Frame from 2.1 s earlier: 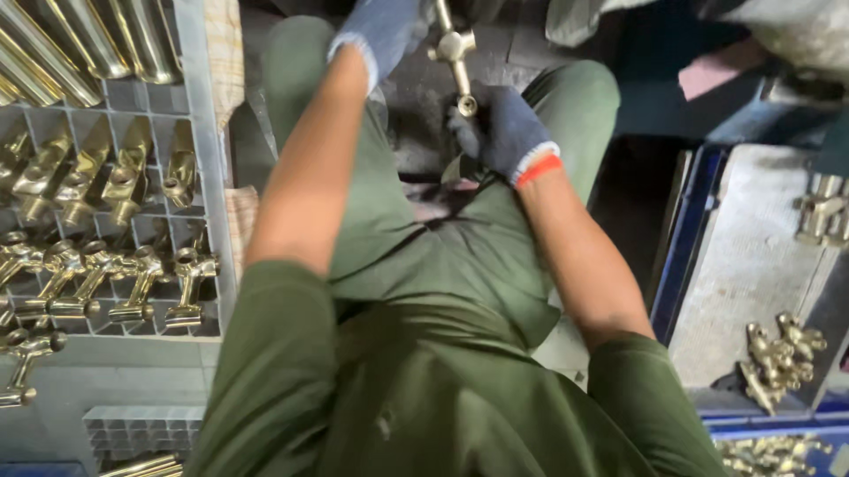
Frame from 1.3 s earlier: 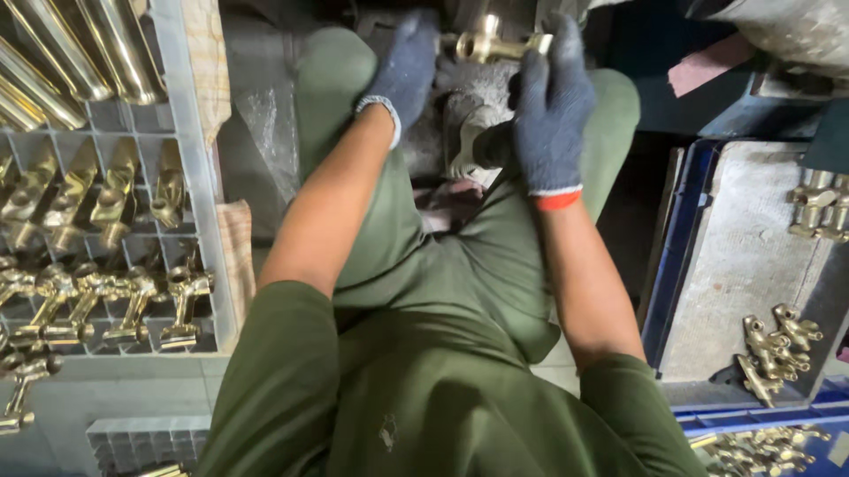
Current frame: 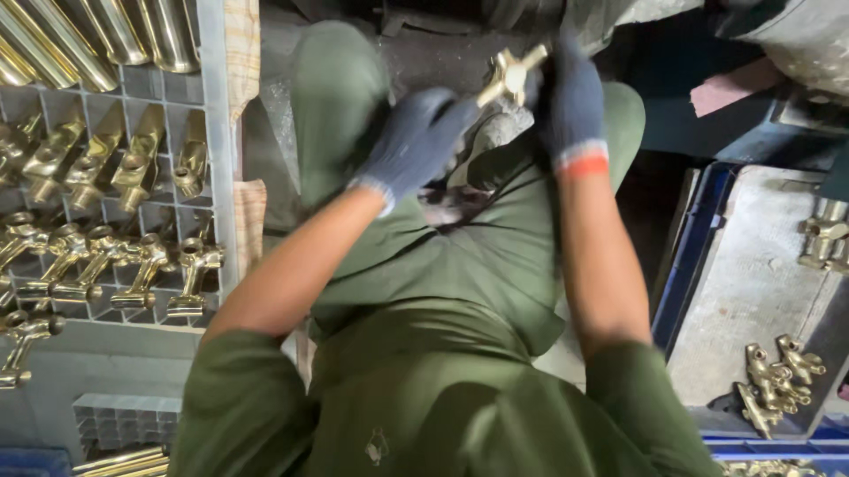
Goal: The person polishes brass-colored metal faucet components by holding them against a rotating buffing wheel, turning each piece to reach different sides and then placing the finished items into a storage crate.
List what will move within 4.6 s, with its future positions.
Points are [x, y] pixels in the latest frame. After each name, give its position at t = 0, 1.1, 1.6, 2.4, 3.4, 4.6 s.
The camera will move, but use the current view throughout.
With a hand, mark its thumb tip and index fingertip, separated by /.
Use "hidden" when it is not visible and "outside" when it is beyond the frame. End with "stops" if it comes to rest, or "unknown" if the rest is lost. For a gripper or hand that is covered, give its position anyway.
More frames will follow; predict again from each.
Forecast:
brass cross-shaped faucet body: [511, 76] [493, 54] [498, 168] [475, 36] [477, 44] [452, 35]
left hand: [477, 101]/[464, 128] [433, 45]/[433, 26] [435, 180]/[437, 129] [408, 59]/[408, 61] [415, 83]/[414, 91] [395, 47]/[393, 53]
right hand: [564, 30]/[546, 49] [566, 36]/[542, 57] [586, 182]/[569, 131] [543, 18]/[519, 32] [543, 55]/[536, 37] [510, 12]/[495, 38]

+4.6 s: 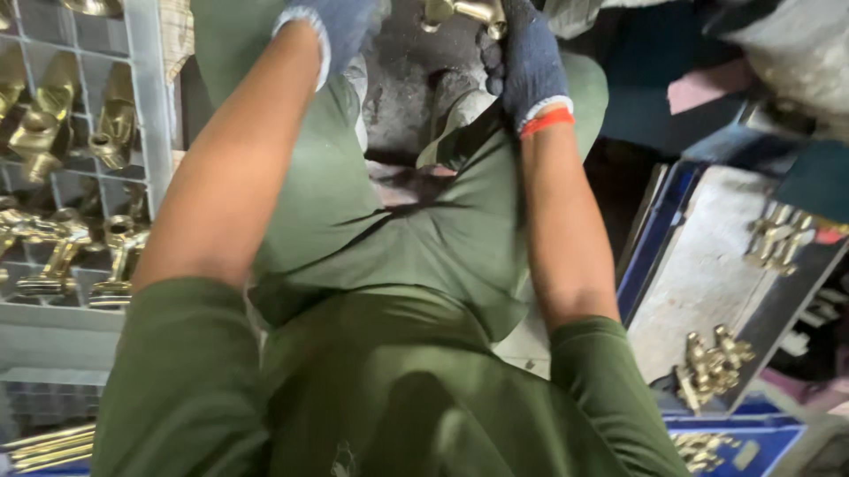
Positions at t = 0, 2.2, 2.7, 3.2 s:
brass cross-shaped faucet body: [444, 5] [450, 49] [441, 47] [502, 97]
left hand: [379, 13]/[376, 19] [385, 1]/[388, 8] outside [408, 72]/[416, 22]

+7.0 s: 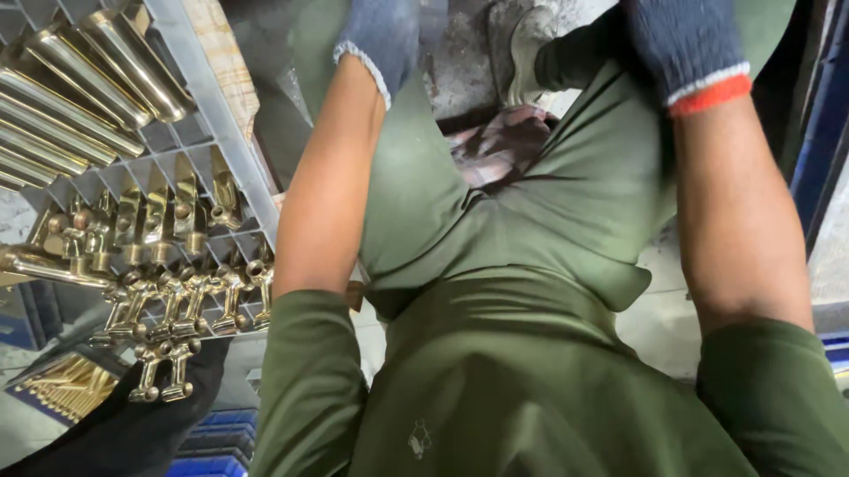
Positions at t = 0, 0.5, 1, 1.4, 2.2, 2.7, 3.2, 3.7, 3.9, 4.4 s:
brass cross-shaped faucet body: hidden hidden outside outside outside outside outside outside [453, 11] [413, 194]

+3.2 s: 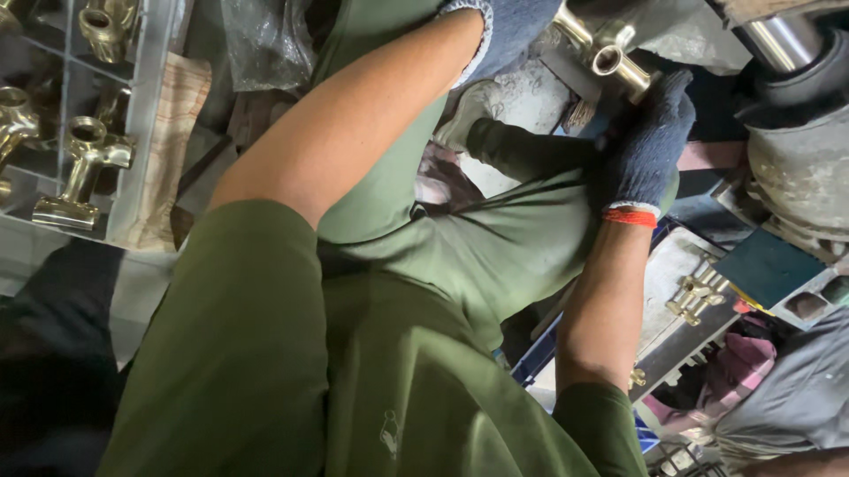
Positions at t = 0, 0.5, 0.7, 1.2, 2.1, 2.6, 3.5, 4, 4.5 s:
brass cross-shaped faucet body: [605, 53] [596, 32] [575, 76] [552, 203] [586, 230] [596, 117] [603, 92] [630, 74] [580, 203]
left hand: [535, 29]/[537, 29] [524, 26]/[533, 22] [507, 23]/[522, 13] [590, 92]/[584, 86] [584, 144]/[610, 103] [519, 93]/[556, 36] [538, 67]/[555, 10] [589, 37]/[566, 11] [503, 172]/[531, 111]
right hand: [670, 70]/[638, 99] [648, 45]/[628, 71] [654, 120]/[611, 122] [564, 284]/[546, 239] [574, 296]/[633, 268] [634, 171]/[680, 136] [644, 134]/[652, 110] [655, 112]/[653, 95] [616, 253]/[681, 206]

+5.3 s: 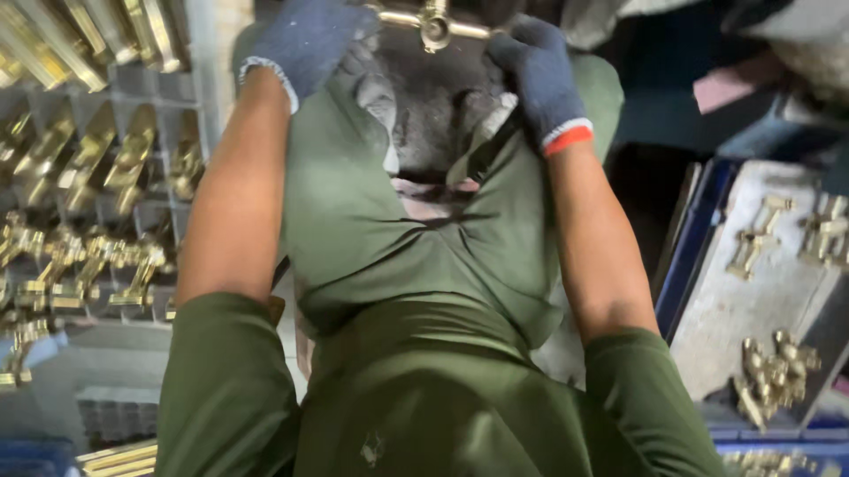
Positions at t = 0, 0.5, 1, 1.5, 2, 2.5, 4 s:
brass cross-shaped faucet body: [435, 23] [491, 53] [508, 87] [507, 171] [540, 205] [461, 43] [535, 150]
left hand: [363, 27]/[371, 38] [428, 60]/[418, 39] [464, 87]/[451, 85] [513, 211]/[475, 137] [454, 218]/[441, 165] [396, 65]/[390, 3] [454, 177]/[453, 108]
right hand: [497, 44]/[498, 44] [536, 74]/[536, 45] [541, 105]/[552, 75] [474, 171]/[529, 116] [558, 243]/[581, 158] [521, 69]/[540, 17] [579, 172]/[605, 125]

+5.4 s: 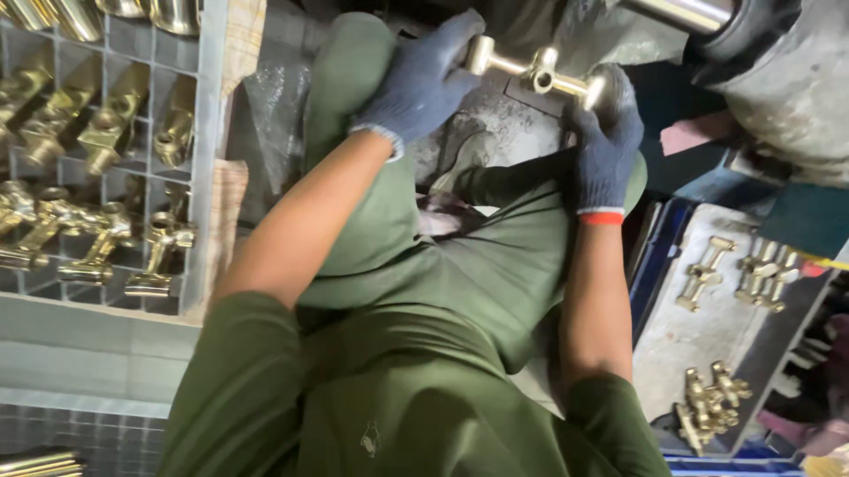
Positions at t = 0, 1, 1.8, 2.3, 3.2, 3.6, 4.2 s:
brass cross-shaped faucet body: [541, 73] [526, 78] [498, 96] [529, 249] [518, 79] [502, 95] [531, 211]
left hand: [476, 77]/[478, 26] [509, 82]/[511, 59] [491, 48]/[495, 52] [544, 297]/[588, 255] [490, 68]/[495, 54] [486, 50]/[489, 57] [553, 245]/[541, 210]
right hand: [578, 104]/[600, 66] [507, 92]/[565, 30] [498, 87]/[480, 93] [496, 256]/[512, 201] [490, 109]/[510, 68] [498, 79]/[487, 94] [554, 212]/[510, 191]

